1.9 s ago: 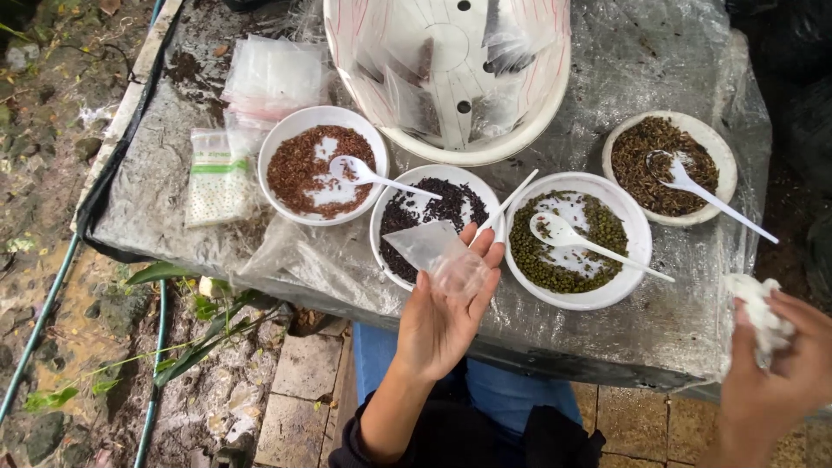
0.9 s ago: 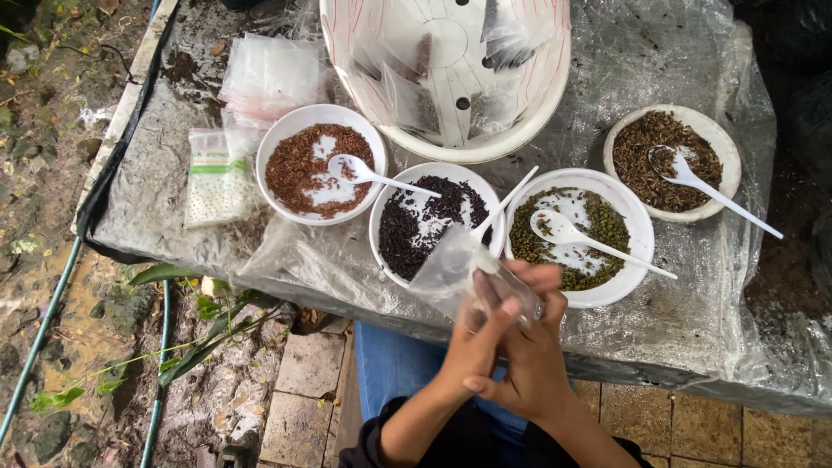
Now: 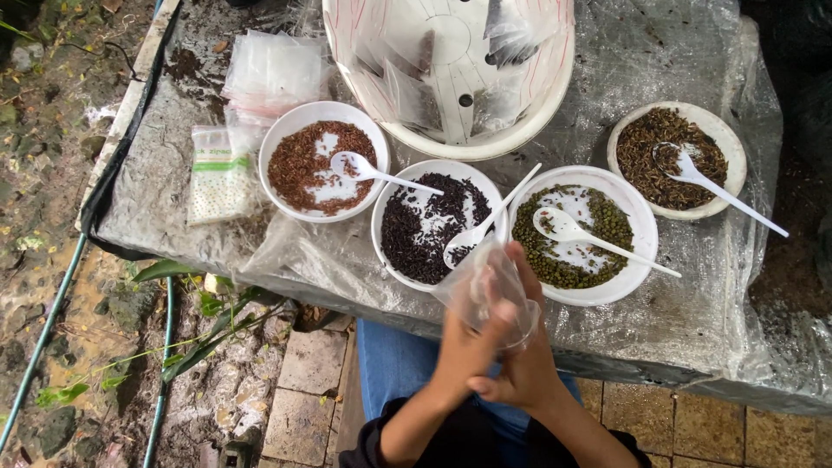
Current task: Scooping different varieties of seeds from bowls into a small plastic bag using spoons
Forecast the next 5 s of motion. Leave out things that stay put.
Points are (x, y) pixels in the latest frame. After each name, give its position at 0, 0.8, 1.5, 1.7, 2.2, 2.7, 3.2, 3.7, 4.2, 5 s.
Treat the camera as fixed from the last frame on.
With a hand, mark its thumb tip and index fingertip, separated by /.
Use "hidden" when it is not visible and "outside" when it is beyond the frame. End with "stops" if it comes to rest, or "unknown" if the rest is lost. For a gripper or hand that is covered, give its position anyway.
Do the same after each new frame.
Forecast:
crumpled white cloth: hidden hidden (516, 312) (513, 317) (503, 333) (430, 332) (457, 317) (475, 273) (436, 309) (578, 235)
small clear zip bag: (487, 294) (474, 296) (435, 282) (463, 294) (443, 289) (415, 287) (455, 314) (461, 338) (466, 363) (467, 312)
left hand: (515, 308)/(499, 249) (449, 276)/(474, 243) (366, 272)/(408, 218) (408, 277)/(450, 227) (421, 280)/(452, 210) (384, 277)/(416, 203) (434, 312)/(485, 235) (465, 330)/(454, 246) (479, 337)/(491, 304) (450, 303)/(468, 229)
right hand: (468, 383)/(490, 274) (468, 384)/(452, 314) (503, 332)/(505, 303) (502, 332)/(506, 312) (497, 349)/(486, 317) (449, 324)/(424, 297) (463, 307)/(467, 290) (480, 280)/(485, 267) (448, 309)/(449, 292) (575, 243)/(577, 225)

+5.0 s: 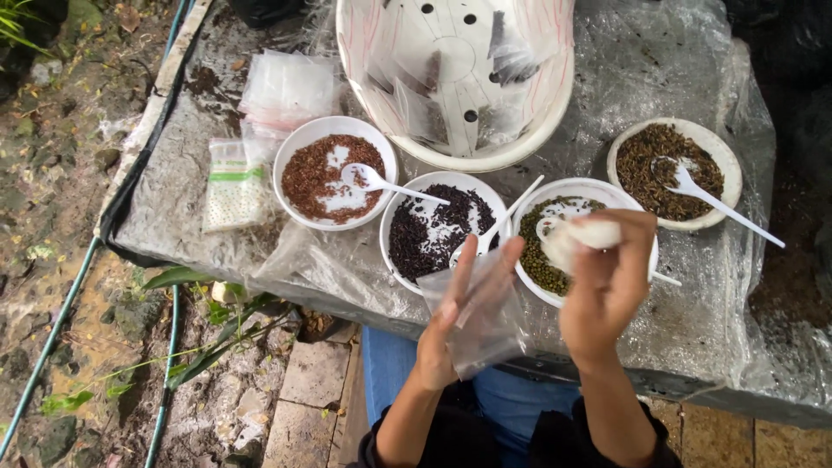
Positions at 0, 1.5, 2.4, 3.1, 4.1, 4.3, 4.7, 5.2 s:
crumpled white cloth: (578, 241) (510, 274) (446, 333) (773, 293) (677, 298) stops
small clear zip bag: (473, 312) (461, 299) (439, 308) (418, 302) (443, 326) (455, 324) (520, 296) (499, 348)
left hand: (457, 302)/(473, 233) (441, 295)/(458, 223) (395, 292)/(446, 230) (365, 291)/(395, 235) (393, 324)/(408, 262) (396, 329)/(406, 264) (497, 364)/(458, 305) (518, 396)/(507, 315)
right hand: (576, 248)/(577, 231) (489, 280)/(505, 260) (450, 339)/(446, 320) (744, 285)/(786, 292) (493, 333)/(484, 321) (502, 346)/(497, 319) (555, 324)/(556, 318) (511, 353)/(520, 348)

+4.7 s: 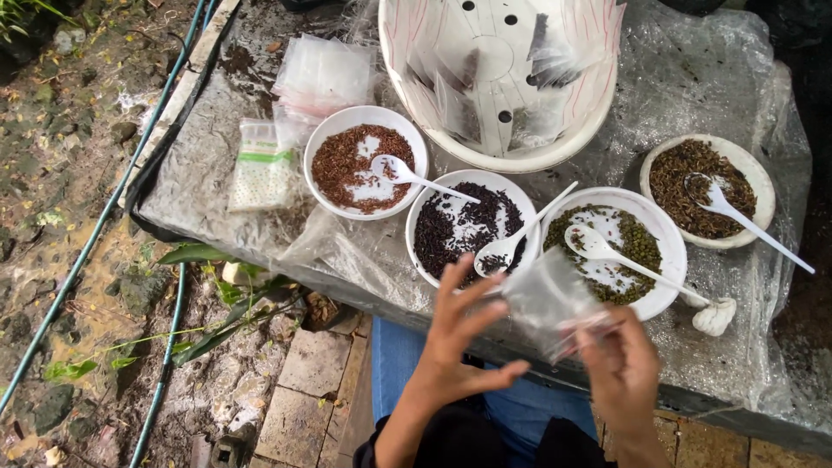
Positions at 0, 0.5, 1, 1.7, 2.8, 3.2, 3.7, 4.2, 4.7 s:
small clear zip bag: (550, 303) (531, 352) (526, 365) (513, 332) (498, 313) (490, 341) (430, 306) (417, 303) (404, 299)
left hand: (530, 367)/(501, 304) (552, 402)/(549, 319) (557, 398)/(540, 323) (540, 354)/(527, 320) (531, 365)/(510, 318) (518, 364)/(483, 304) (456, 319)/(421, 275) (448, 317)/(405, 269) (433, 310)/(389, 265)
right hand: (585, 334)/(585, 327) (538, 358)/(547, 354) (550, 361)/(546, 360) (531, 349)/(538, 341) (527, 339)/(533, 339) (525, 343)/(525, 326) (534, 237)/(541, 204) (559, 214)/(556, 192) (569, 236)/(556, 214)

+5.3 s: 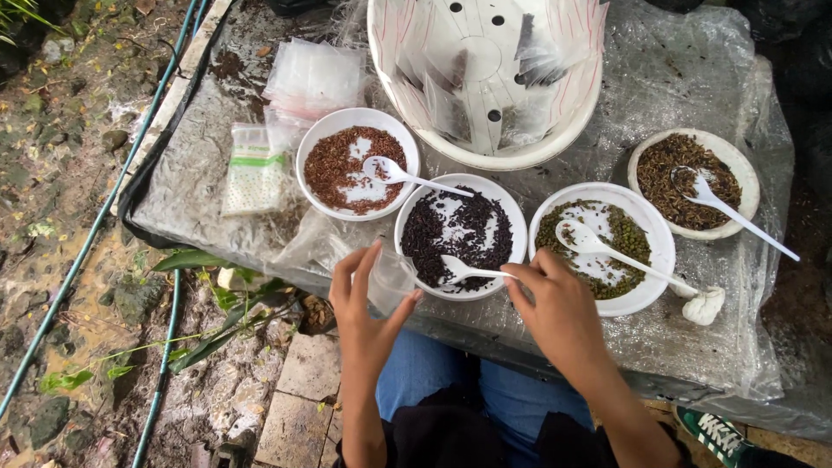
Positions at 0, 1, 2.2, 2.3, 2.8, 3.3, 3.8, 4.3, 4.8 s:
small clear zip bag: (389, 276) (432, 235) (412, 221) (406, 225) (387, 222) (356, 242) (386, 249) (429, 233) (411, 230)
white plastic spoon: (478, 272) (510, 235) (514, 222) (513, 236) (500, 253) (486, 241) (489, 232) (490, 238) (513, 222)
left hand: (422, 294)/(378, 245) (462, 264)/(417, 205) (443, 240)/(402, 179) (410, 224)/(401, 171) (321, 214)/(374, 167) (372, 256)/(339, 203) (424, 262)/(376, 211) (462, 257)/(415, 201) (414, 245)/(401, 187)
right hand: (507, 285)/(506, 267) (559, 247)/(549, 231) (567, 244)/(560, 227) (550, 252)/(545, 237) (529, 266)/(531, 252) (509, 259)/(506, 253) (521, 244)/(515, 236) (528, 259)/(522, 242) (552, 239)/(546, 226)

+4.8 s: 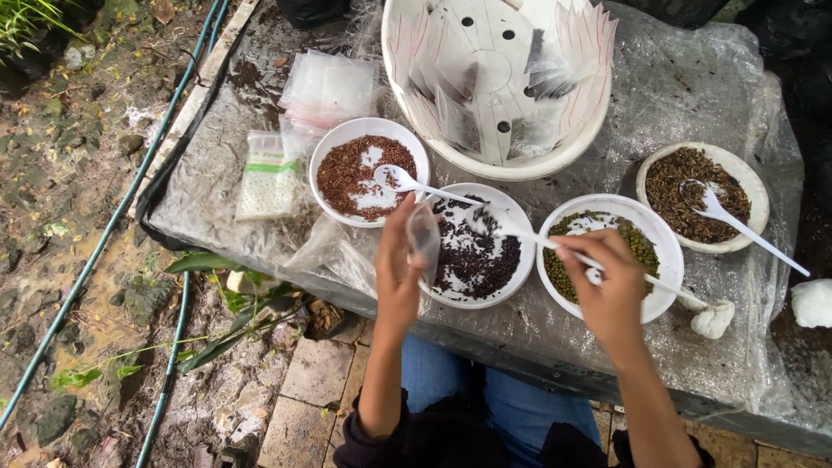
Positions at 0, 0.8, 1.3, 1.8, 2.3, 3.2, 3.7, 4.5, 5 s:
small clear zip bag: (422, 239) (490, 248) (497, 268) (511, 289) (520, 313) (525, 351) (568, 75) (554, 51) (560, 54)
white plastic spoon: (523, 233) (518, 244) (514, 252) stops
left hand: (426, 254)/(413, 196) (498, 296)/(489, 276) (493, 301)/(485, 284) (493, 311)/(475, 310) (502, 337)/(480, 325) (501, 350)/(465, 351) (414, 284)/(420, 288) (431, 271)/(424, 252) (431, 270)/(423, 252)
right hand: (561, 251)/(556, 238) (516, 280)/(507, 275) (502, 307)/(493, 284) (495, 331)/(486, 305) (500, 343)/(489, 317) (541, 346)/(543, 344) (584, 67)/(589, 86) (597, 24)/(594, 20) (531, 70)/(522, 56)

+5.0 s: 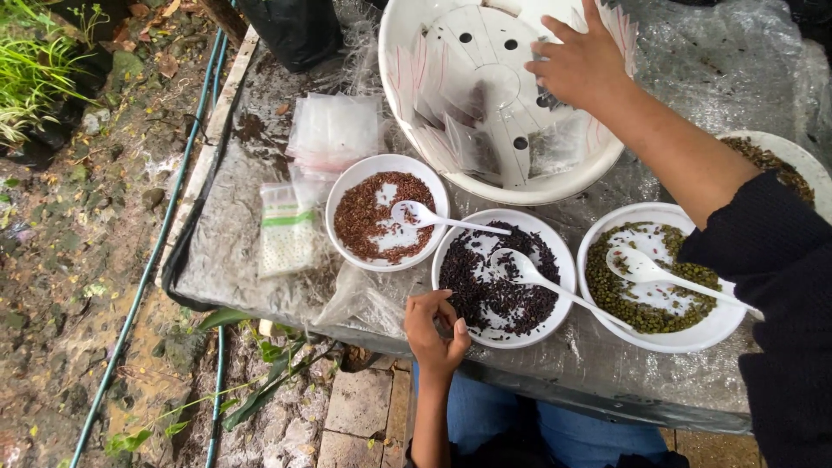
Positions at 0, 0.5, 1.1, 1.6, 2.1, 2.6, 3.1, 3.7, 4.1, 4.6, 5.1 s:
small clear zip bag: hidden hidden (338, 128) (328, 130) (491, 296) (499, 313) (496, 313) (484, 319) (490, 323) stops
left hand: (463, 319)/(451, 297) (462, 317)/(452, 294) (466, 316)/(450, 290) (457, 317)/(450, 296) (495, 388)/(515, 295) (487, 324)/(503, 270) (490, 312)/(495, 274) (450, 334)/(506, 291) (449, 333)/(518, 299) (439, 326)/(500, 299) (474, 354)/(449, 275)
right hand: (537, 78)/(525, 66) (479, 69)/(478, 69) (364, 151)/(364, 155) (341, 123)/(346, 129) (544, 318)/(533, 303) (549, 339)/(541, 335) (544, 343)/(536, 345) (527, 351)/(532, 343) (527, 346)/(523, 332) (538, 365)/(524, 357) (503, 378)/(512, 345)

